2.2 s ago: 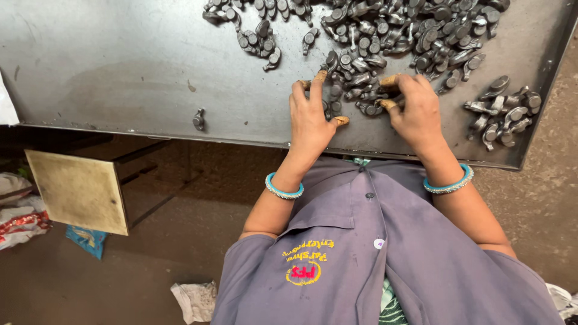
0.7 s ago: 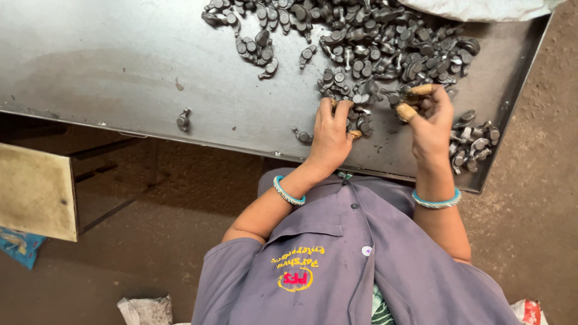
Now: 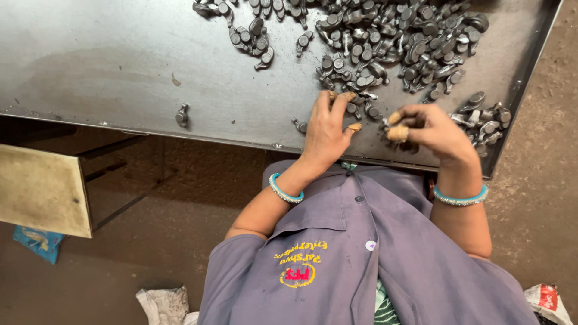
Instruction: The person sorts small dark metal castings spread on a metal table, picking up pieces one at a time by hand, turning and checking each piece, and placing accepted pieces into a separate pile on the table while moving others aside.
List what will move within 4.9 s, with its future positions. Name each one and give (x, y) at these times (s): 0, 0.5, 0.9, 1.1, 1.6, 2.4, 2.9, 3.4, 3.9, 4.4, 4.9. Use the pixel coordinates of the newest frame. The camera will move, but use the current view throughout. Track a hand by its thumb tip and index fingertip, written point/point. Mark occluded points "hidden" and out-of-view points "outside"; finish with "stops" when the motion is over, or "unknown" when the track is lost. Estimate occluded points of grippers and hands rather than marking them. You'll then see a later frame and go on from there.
small dark metal casting: hidden (374, 108) (406, 112) (390, 124) hidden hidden hidden hidden hidden hidden hidden
small dark metal casting: hidden hidden hidden hidden (363, 86) (384, 127) hidden hidden hidden hidden hidden
small dark metal casting: hidden hidden hidden hidden hidden (380, 91) (382, 103) (408, 110) (467, 9) hidden hidden
small dark metal casting: hidden hidden hidden hidden hidden (367, 96) (367, 96) (367, 96) (367, 96) (367, 96) (391, 108)
left hand: (354, 127)/(349, 94) (309, 136)/(295, 101) (339, 126)/(333, 101) (349, 124)/(345, 102) (337, 116)/(333, 97) (351, 119)/(340, 89) (351, 126)/(339, 100) (354, 125)/(345, 102) (349, 128)/(343, 102) (350, 120)/(349, 99) (372, 120)/(372, 102)
right hand: (398, 125)/(394, 114) (366, 117)/(385, 102) (418, 109)/(408, 103) (402, 123)/(397, 114) (369, 95)/(363, 76) (397, 123)/(390, 117) (377, 112)/(381, 96) (417, 107)/(408, 102) (421, 75)/(432, 54) (387, 90)/(390, 78) (403, 113)/(408, 97)

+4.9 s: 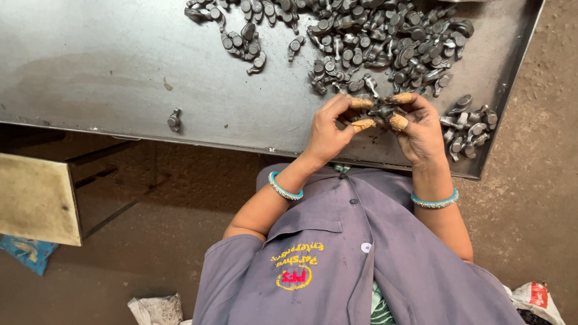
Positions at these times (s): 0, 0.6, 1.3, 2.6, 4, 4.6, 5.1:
small dark metal casting: (382, 111) (452, 9) hidden hidden hidden hidden hidden
small dark metal casting: (371, 86) (371, 86) (381, 110) hidden hidden hidden hidden
small dark metal casting: hidden hidden (362, 98) (371, 119) hidden hidden hidden
small dark metal casting: hidden hidden hidden hidden (355, 114) (357, 118) (397, 112)
left hand: (363, 123)/(363, 105) (346, 121)/(343, 110) (346, 119)/(342, 107) (351, 121)/(356, 112) (341, 123)/(345, 97) (330, 115)/(327, 93) (337, 117)/(340, 94)
right hand: (394, 116)/(398, 100) (417, 73)/(429, 62) (395, 107)/(400, 94) (376, 121)/(383, 107) (407, 111)/(395, 98) (369, 121)/(380, 94) (402, 111)/(400, 101)

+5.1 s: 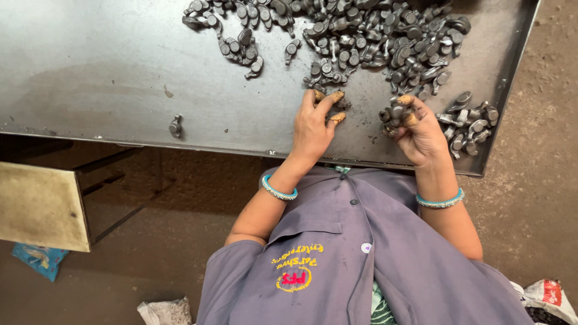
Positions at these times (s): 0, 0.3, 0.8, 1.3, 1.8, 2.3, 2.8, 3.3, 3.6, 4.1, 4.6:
small dark metal casting: (342, 104) (345, 107) (352, 108) (365, 118) (383, 94) hidden hidden hidden hidden hidden hidden
small dark metal casting: hidden hidden hidden hidden hidden (342, 85) (342, 87) (371, 104) (381, 107) hidden hidden
small dark metal casting: hidden hidden hidden hidden hidden hidden hidden (349, 90) (349, 90) (349, 90) (363, 102)
left hand: (337, 117)/(339, 95) (341, 115)/(342, 99) (332, 107)/(329, 95) (354, 110)/(361, 97) (334, 103)/(331, 91) (321, 107)/(319, 66) (323, 104)/(322, 68) (333, 113)/(335, 78) (341, 115)/(340, 83) (332, 118)/(328, 89) (334, 110)/(329, 90)
right hand: (402, 110)/(400, 100) (404, 112)/(393, 105) (371, 107)/(380, 83) (373, 119)/(374, 105) (382, 99)/(384, 83) (350, 93)/(345, 73) (342, 102)/(348, 78) (373, 112)/(372, 98) (389, 117)/(383, 108) (394, 70)/(405, 49) (372, 102)/(379, 92)

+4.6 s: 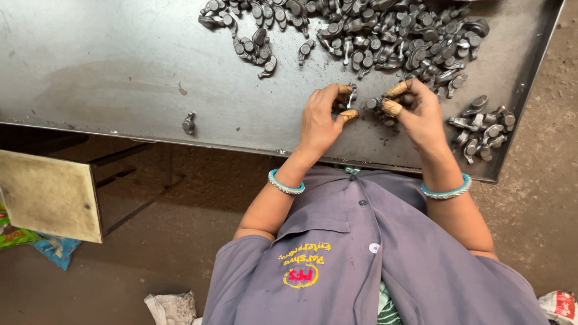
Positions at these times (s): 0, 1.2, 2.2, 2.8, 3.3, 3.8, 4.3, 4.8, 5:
cluster of dark metal castings: (256, 51) (257, 55) (306, 82) (361, 95) hidden hidden hidden hidden hidden
small dark metal casting: (351, 97) (418, 64) hidden hidden hidden hidden hidden hidden hidden
small dark metal casting: (340, 106) (349, 113) (392, 114) hidden hidden hidden hidden hidden hidden
small dark metal casting: hidden hidden hidden hidden (405, 104) (393, 123) hidden hidden hidden
left hand: (345, 111)/(341, 91) (303, 74)/(268, 34) (313, 110)/(301, 64) (364, 120)/(351, 82) (391, 123)/(389, 97) (378, 119)/(379, 113) (345, 103)/(346, 96) (364, 115)/(370, 103) (374, 114)/(378, 105)
right hand: (384, 104)/(391, 94) (414, 83)/(421, 61) (406, 120)/(400, 109) (424, 77)/(436, 61) (418, 105)/(426, 95) (407, 118)/(404, 117) (396, 110)/(413, 93) (381, 127)/(388, 115) (395, 119)/(387, 112)

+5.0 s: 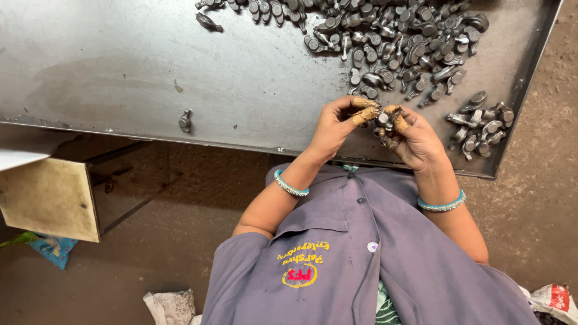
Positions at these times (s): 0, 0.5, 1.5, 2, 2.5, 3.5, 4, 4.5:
small dark metal casting: hidden hidden (375, 126) (369, 121) (376, 132) (387, 116) (382, 117) (389, 115)
small dark metal casting: hidden hidden (369, 97) (369, 97) (369, 97) (394, 105) stops
left hand: (372, 110)/(377, 101) (348, 97)/(350, 92) (356, 116)/(354, 95) (349, 107)/(347, 88) (343, 105)/(342, 83) (367, 130)/(370, 100) (371, 127)/(366, 112) (381, 124)/(369, 105)
right hand: (393, 116)/(386, 109) (393, 109)/(394, 99) (390, 129)/(392, 116) (365, 130)/(380, 111) (386, 128)/(383, 107) (400, 121)/(413, 102) (393, 122)/(403, 102) (398, 119)/(417, 99)

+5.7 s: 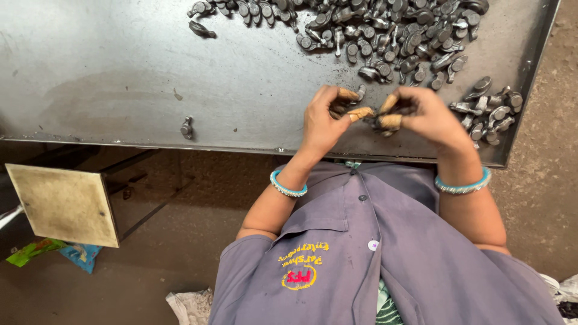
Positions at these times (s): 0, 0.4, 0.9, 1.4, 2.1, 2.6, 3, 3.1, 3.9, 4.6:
small dark metal casting: (368, 74) (366, 76) (400, 95) (387, 112) hidden hidden hidden hidden hidden hidden
small dark metal casting: hidden hidden hidden hidden (395, 85) (385, 102) (398, 104) (390, 106) hidden hidden
small dark metal casting: (359, 93) (357, 104) (357, 104) (357, 104) (357, 104) (357, 104) (357, 104) (357, 104) (352, 108) (372, 98)
small dark metal casting: hidden hidden hidden hidden hidden (369, 81) (368, 85) (368, 89) (379, 99) (395, 111)
left hand: (361, 113)/(352, 97) (337, 88)/(347, 45) (338, 96)/(357, 59) (364, 119)/(369, 106) (352, 120)/(350, 78) (353, 117)/(363, 73) (354, 119)/(364, 77) (354, 123)/(364, 80) (354, 122)/(351, 93) (361, 109)/(362, 92)
right hand: (388, 117)/(385, 104) (375, 88)/(366, 62) (402, 108)/(418, 87) (396, 116)/(397, 102) (391, 94)/(395, 75) (392, 109)/(399, 95) (407, 110)/(406, 96) (400, 114)/(398, 100) (382, 108)/(389, 95) (407, 110)/(400, 100)

